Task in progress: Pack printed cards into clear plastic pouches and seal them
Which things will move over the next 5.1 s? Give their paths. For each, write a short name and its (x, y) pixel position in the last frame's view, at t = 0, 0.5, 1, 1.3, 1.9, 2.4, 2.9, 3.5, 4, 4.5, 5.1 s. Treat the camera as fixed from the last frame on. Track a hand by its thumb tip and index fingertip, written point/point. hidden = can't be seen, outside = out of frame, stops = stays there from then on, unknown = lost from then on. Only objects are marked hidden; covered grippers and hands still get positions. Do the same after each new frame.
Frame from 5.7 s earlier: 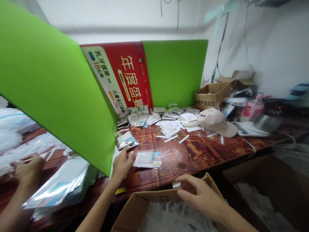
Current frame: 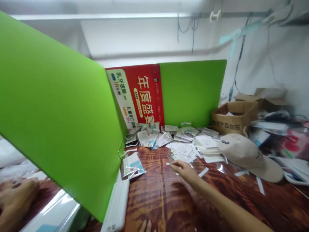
clear pouch with printed card: hidden (158, 138) (175, 169) (167, 216) outside outside outside outside outside outside outside
right hand: (171, 171)/(170, 176) (158, 129)/(158, 133) (178, 151)/(174, 151) outside/(172, 216) outside outside outside (217, 200)/(209, 203) outside outside outside

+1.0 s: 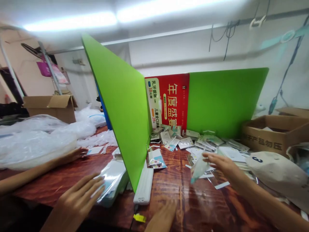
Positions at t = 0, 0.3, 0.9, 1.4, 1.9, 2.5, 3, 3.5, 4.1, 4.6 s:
clear pouch with printed card: (200, 169) (193, 200) (183, 208) (190, 224) outside outside outside outside outside outside
left hand: (179, 228)/(183, 202) (185, 205)/(188, 179) (170, 224)/(183, 191) outside/(194, 203) outside/(198, 220) outside outside/(166, 231) outside outside outside/(183, 231)
right hand: (205, 154)/(200, 154) (216, 225)/(199, 199) outside/(183, 231) outside outside (244, 201)/(234, 204) outside outside outside outside/(213, 225)

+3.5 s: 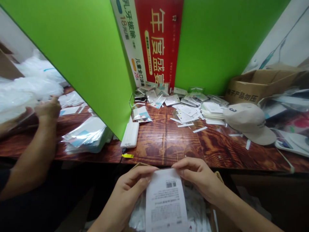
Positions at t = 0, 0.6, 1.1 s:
clear pouch with printed card: (166, 200) (170, 201) (175, 191)
left hand: (154, 175)/(156, 173) (158, 183)/(161, 184) (171, 202)/(161, 160)
right hand: (176, 174)/(173, 170) (186, 193)/(180, 184) (186, 175)/(184, 153)

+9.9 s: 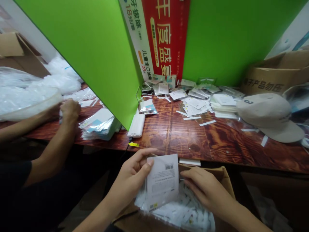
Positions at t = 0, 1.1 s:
left hand: (155, 159)/(156, 154) (147, 168)/(149, 169)
right hand: (187, 180)/(179, 179) (184, 167)/(175, 170)

